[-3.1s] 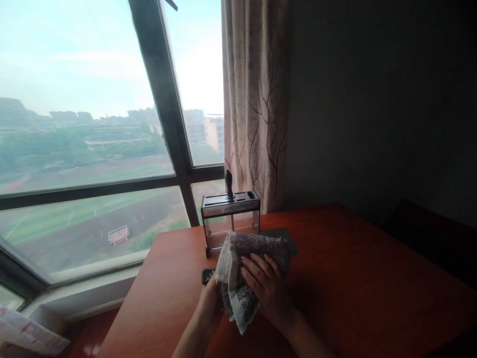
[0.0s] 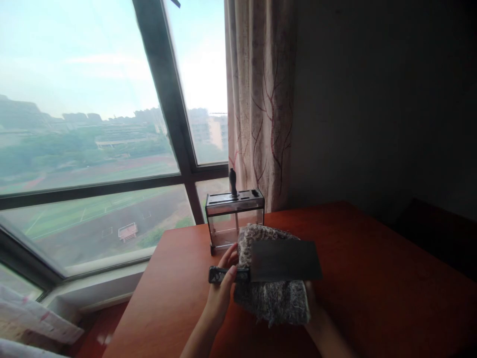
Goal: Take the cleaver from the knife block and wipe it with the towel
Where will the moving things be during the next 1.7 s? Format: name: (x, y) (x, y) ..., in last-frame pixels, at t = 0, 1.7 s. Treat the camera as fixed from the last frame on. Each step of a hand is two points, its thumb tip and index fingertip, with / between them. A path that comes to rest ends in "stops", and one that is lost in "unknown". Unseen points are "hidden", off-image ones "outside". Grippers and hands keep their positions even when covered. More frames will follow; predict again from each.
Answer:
gray fluffy towel: (270, 283) (285, 268)
left hand: (234, 264)/(235, 245) (229, 262)/(237, 272)
right hand: (292, 266)/(284, 261) (304, 255)/(295, 253)

